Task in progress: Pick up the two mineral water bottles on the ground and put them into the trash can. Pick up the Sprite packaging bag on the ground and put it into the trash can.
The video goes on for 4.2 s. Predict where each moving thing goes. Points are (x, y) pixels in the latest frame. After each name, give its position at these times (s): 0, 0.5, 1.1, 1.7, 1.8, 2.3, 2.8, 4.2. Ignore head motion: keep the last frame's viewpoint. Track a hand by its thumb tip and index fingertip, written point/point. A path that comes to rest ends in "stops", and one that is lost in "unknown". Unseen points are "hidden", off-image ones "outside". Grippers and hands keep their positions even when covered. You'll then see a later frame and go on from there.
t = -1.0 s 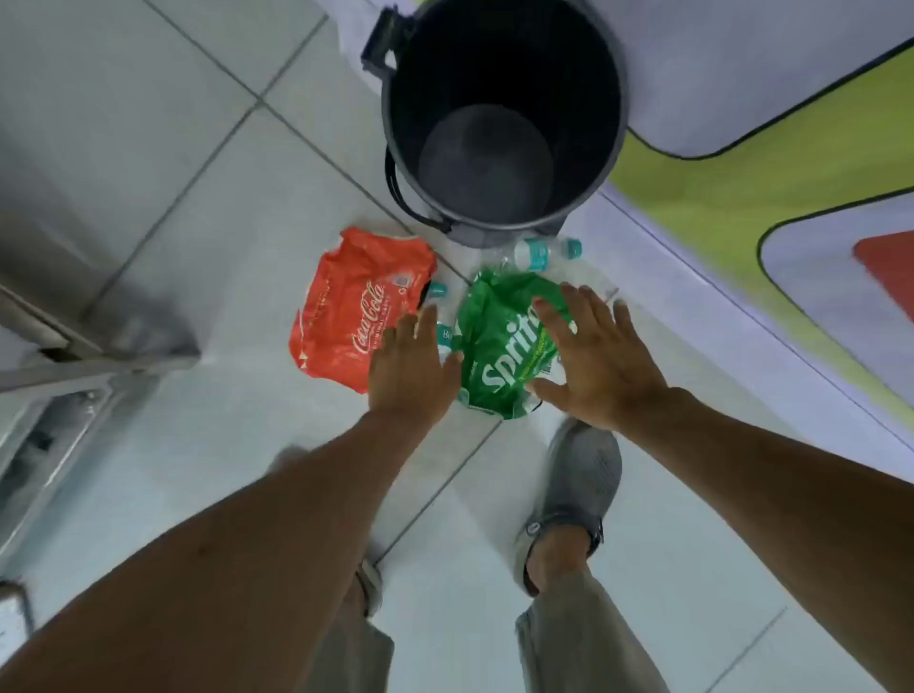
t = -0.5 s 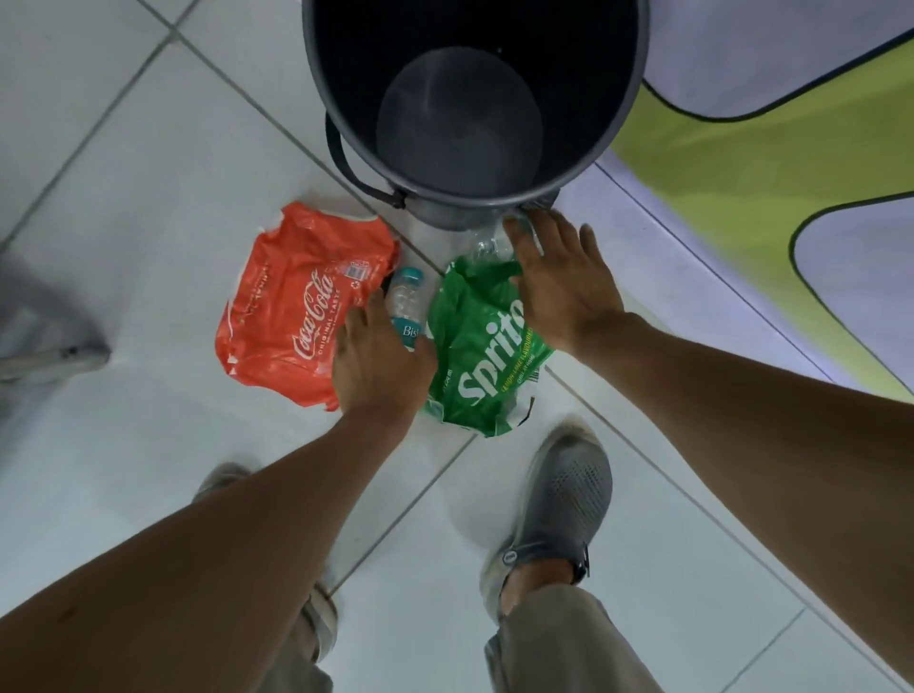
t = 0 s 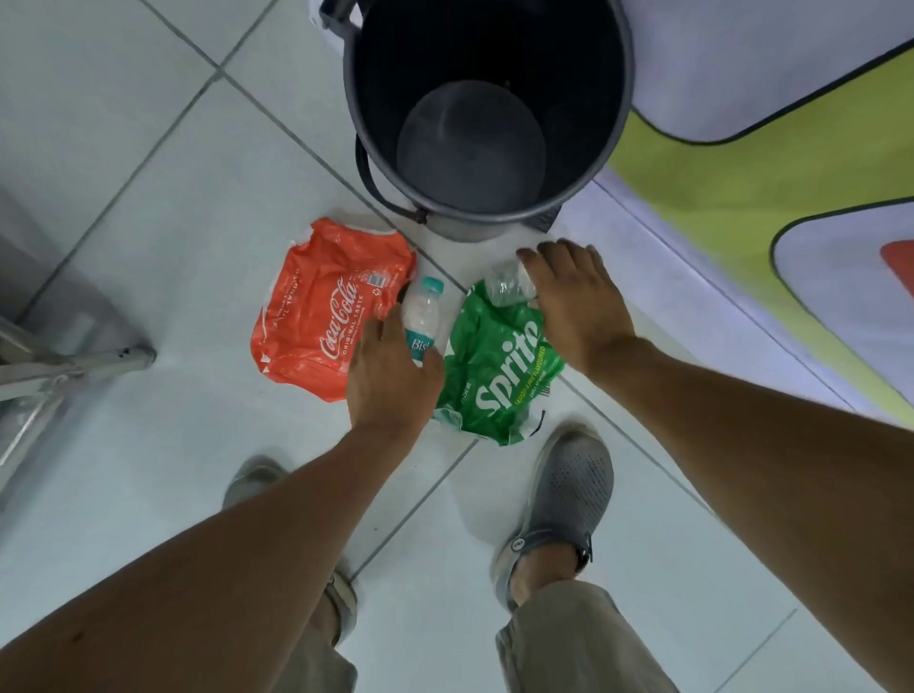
small clear water bottle with teal label: (420, 326) (375, 280) (410, 201) (494, 152) (494, 152) (494, 152) (494, 152) hidden
small clear water bottle with teal label: (516, 281) (488, 187) (474, 176) (450, 140) (450, 140) (450, 140) (450, 140) hidden
green Sprite packaging bag: (500, 363) (500, 363) (500, 363) (500, 363) (500, 363) (495, 353) (496, 364) (473, 98)
left hand: (429, 351)/(399, 310) (359, 293)/(310, 205) (389, 166)/(353, 118) (364, 310)/(346, 274) (391, 386)/(375, 344) (543, 410)/(455, 351) (494, 405)/(465, 367) (279, 362)/(251, 287)
right hand: (569, 308)/(532, 252) (569, 221)/(524, 107) (535, 221)/(507, 122) (558, 347)/(551, 270) (560, 388)/(547, 313) (548, 361)/(493, 306) (537, 380)/(513, 335) (478, 174)/(513, 41)

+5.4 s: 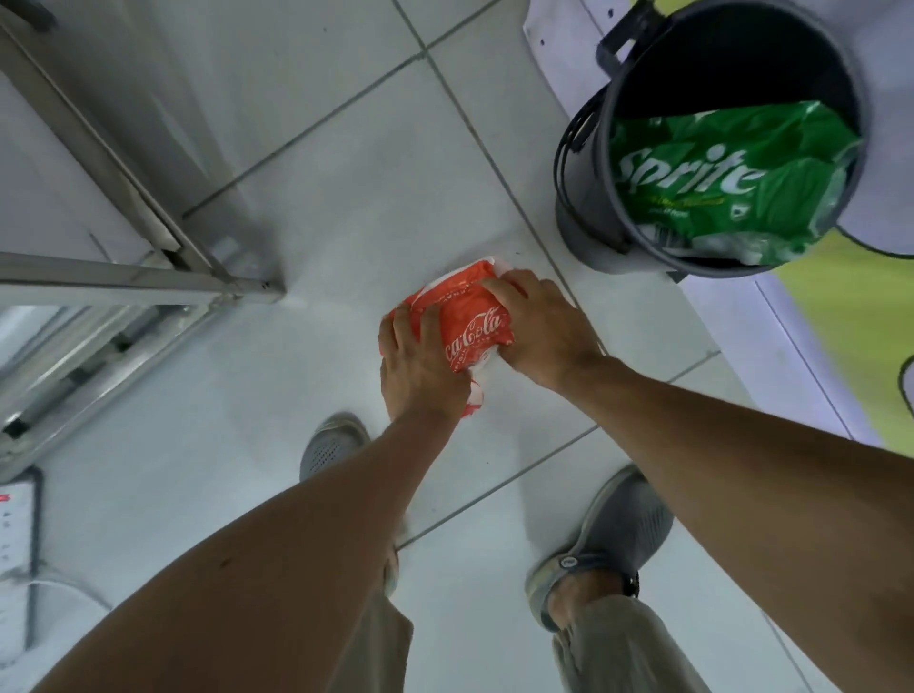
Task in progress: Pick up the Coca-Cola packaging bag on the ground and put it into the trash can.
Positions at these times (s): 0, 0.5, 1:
red Coca-Cola packaging bag: (461, 323) (846, 128) (731, 127)
left hand: (476, 360)/(428, 301) (739, 206)/(794, 55) (656, 210)/(673, 102)
right hand: (488, 349)/(487, 274) (903, 191)/outside (739, 197)/(789, 110)

